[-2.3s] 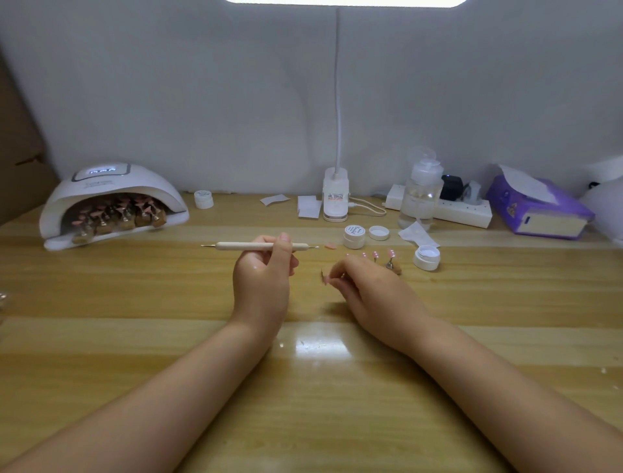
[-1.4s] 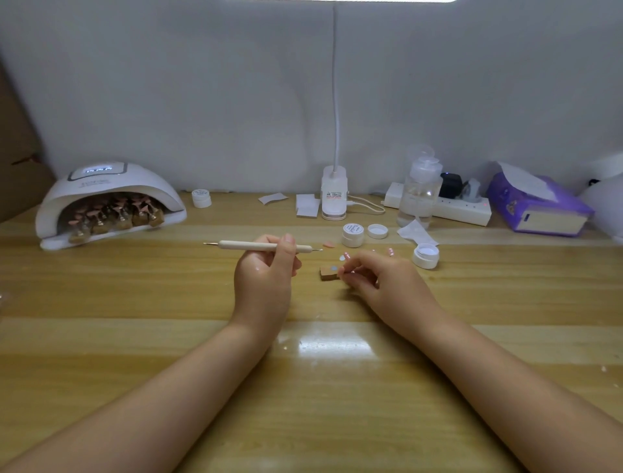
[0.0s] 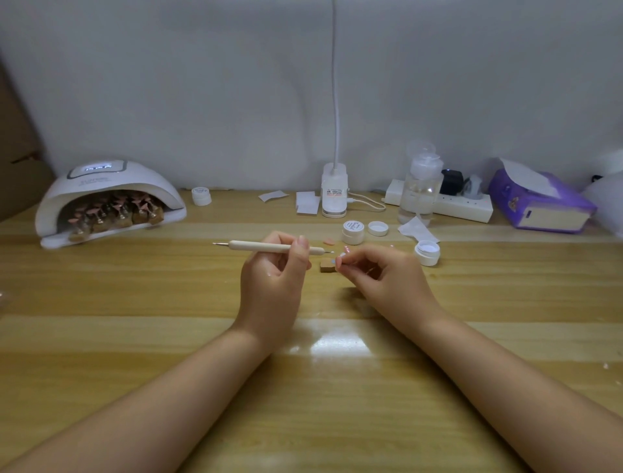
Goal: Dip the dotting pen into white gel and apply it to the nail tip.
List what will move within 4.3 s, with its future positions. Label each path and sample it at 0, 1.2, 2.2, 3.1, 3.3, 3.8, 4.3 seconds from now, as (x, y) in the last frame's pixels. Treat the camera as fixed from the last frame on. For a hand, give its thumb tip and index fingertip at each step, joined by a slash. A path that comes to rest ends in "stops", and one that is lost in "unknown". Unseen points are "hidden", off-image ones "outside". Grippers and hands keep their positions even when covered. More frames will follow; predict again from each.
white dotting pen: (274, 248) (286, 252) (288, 253) (289, 253) (289, 253) (280, 247) (287, 252)
left hand: (302, 236)/(305, 259) (314, 242)/(313, 262) (315, 244)/(316, 263) (314, 242)/(318, 262) (315, 241)/(318, 261) (309, 232)/(321, 253) (315, 242)/(319, 261)

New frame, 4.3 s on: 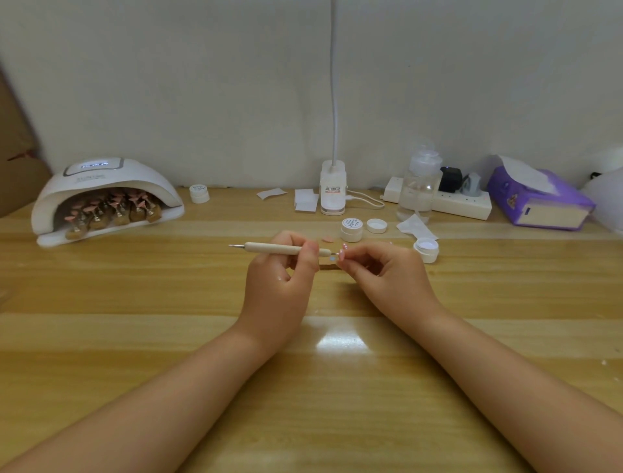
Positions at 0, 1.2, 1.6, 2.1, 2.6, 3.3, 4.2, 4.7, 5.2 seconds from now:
white dotting pen: (285, 250) (291, 252) (291, 252) (278, 245) (291, 252) (291, 252) (291, 252) (291, 252) (270, 243)
left hand: (313, 240)/(317, 258) (317, 242)/(321, 258) (317, 242)/(323, 257) (309, 228)/(320, 244) (318, 242)/(323, 258) (317, 242)/(321, 260) (317, 244)/(322, 261) (317, 243)/(322, 261) (297, 227)/(307, 240)

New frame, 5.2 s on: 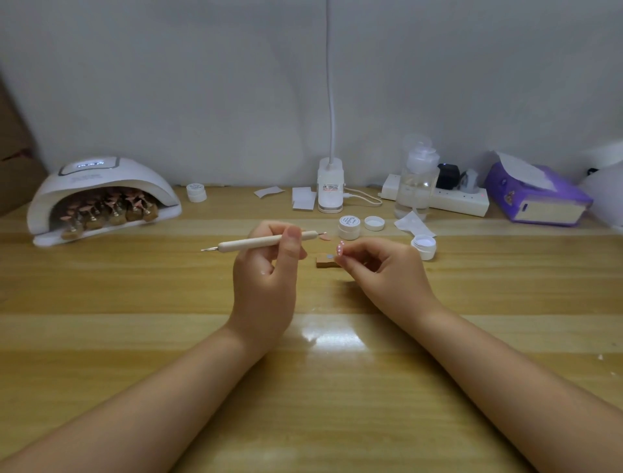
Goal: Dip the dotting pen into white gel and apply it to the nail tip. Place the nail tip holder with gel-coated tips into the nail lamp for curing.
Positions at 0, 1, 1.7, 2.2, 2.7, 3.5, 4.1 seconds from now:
white dotting pen: (267, 241) (254, 238) (252, 238) (254, 238) (255, 239) (260, 237) (425, 231)
pink nail tip on metal stand: (341, 250) (361, 216) (320, 248) (328, 249) (327, 251) (360, 217) outside
wooden nail tip holder: (350, 261) (350, 261) (350, 261) (350, 261) (357, 260) (387, 234) outside
left hand: (293, 225)/(304, 237) (273, 221)/(284, 237) (269, 220)/(282, 235) (271, 220)/(284, 236) (273, 223)/(286, 238) (279, 221)/(293, 236) (450, 221)/(466, 230)
right hand: (338, 258)/(336, 253) (355, 220)/(356, 227) (323, 241)/(322, 253) (328, 247)/(344, 265) (386, 258)/(403, 246) (405, 253)/(422, 251) outside

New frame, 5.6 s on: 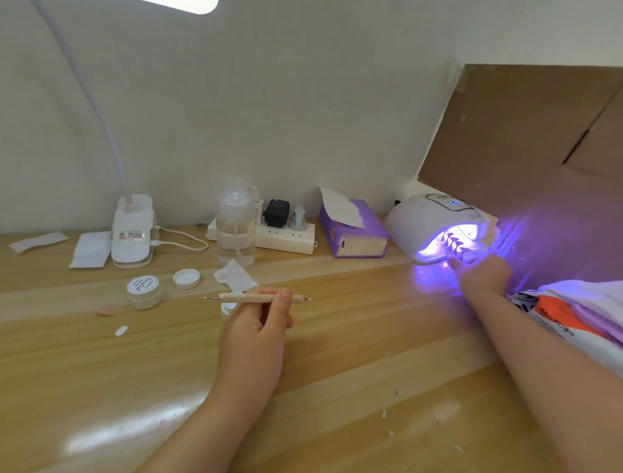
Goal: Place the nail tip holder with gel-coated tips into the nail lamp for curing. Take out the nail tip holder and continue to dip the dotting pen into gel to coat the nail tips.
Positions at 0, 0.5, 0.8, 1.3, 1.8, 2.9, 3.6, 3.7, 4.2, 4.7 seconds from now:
white dotting pen: (258, 297) (234, 290) (260, 289) (304, 259) (302, 260) (34, 321) outside outside (19, 339) (6, 343)
wooden nail tip holder: (456, 251) (448, 245) (439, 246) (439, 246) (439, 246) (439, 246) hidden hidden hidden hidden
left hand: (282, 285)/(295, 309) (258, 275)/(272, 300) (283, 274)/(293, 296) (319, 249)/(327, 276) (319, 250)/(325, 273) (94, 300)/(109, 312) outside outside outside outside
right hand: (453, 257)/(463, 274) (443, 258)/(457, 241) (455, 224)/(457, 219) (452, 207)/(451, 191) (451, 198)/(442, 197) (126, 292)/(141, 299) outside outside (13, 332)/(15, 343) outside/(2, 353)

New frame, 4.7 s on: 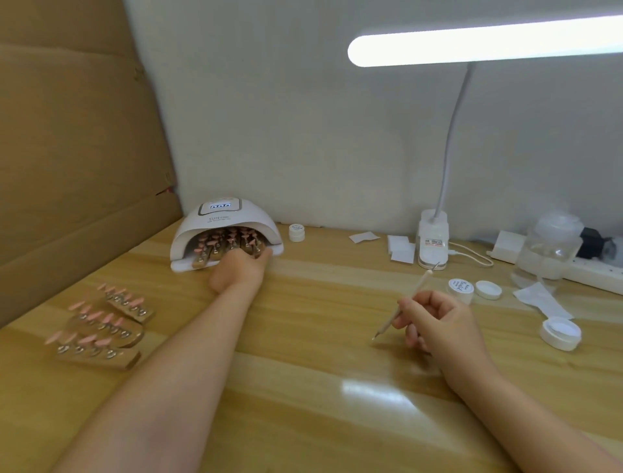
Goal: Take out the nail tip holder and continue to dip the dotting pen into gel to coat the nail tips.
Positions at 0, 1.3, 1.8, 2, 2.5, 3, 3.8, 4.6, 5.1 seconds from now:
white dotting pen: (404, 304) (399, 309) (399, 309) (399, 309) (457, 275) (392, 315) (392, 323) stops
wooden nail tip holder: (257, 246) (256, 266) (262, 275) (281, 285) (328, 310) (331, 328) (330, 333) (334, 338) (328, 334)
wooden nail tip holder: (245, 244) (245, 260) (260, 266) (283, 276) (341, 298) (349, 319) (350, 325) (357, 325) (351, 321)
left hand: (268, 247)/(256, 269) (257, 278)/(241, 302) (253, 284)/(239, 293) (263, 297)/(250, 301) (297, 320)/(297, 308) (292, 329)/(300, 314) (294, 328)/(301, 311) (351, 329)/(343, 315) (311, 313)/(312, 311)
right hand: (400, 298)/(401, 309) (396, 302)/(397, 313) (397, 303)/(398, 312) (396, 304)/(397, 313) (444, 277)/(448, 284) (392, 332)/(387, 304) (376, 336)/(386, 311) stops

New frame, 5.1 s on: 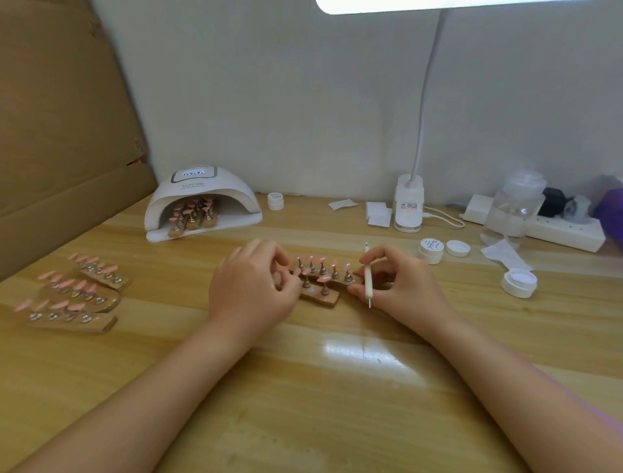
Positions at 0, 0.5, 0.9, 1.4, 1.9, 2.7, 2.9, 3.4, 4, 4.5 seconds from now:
white dotting pen: (368, 276) (371, 274) (371, 275) (373, 277) (389, 273) (472, 299) (468, 299) (440, 293) (409, 278) (367, 253)
wooden nail tip holder: (302, 290) (302, 291) (303, 289) (301, 292) (255, 270) (250, 264) stops
wooden nail tip holder: (324, 277) (334, 270) (335, 271) (336, 271) (351, 274) (419, 304) (420, 303) (432, 309) (432, 309) (414, 301)
left hand: (286, 272)/(286, 270) (302, 275)/(298, 258) (316, 274)/(319, 240) (296, 288)/(308, 233) (238, 278)/(240, 233) (378, 248)/(386, 232) (391, 268)/(397, 257) (450, 306)/(431, 280) (432, 279)/(436, 261) (369, 239)/(382, 247)
right hand: (348, 292)/(362, 267) (354, 286)/(367, 263) (354, 287)/(366, 264) (356, 287)/(367, 264) (374, 287)/(383, 259) (453, 319)/(462, 287) (455, 315)/(462, 284) (474, 302)/(446, 271) (480, 288)/(473, 265) (444, 307)/(451, 299)

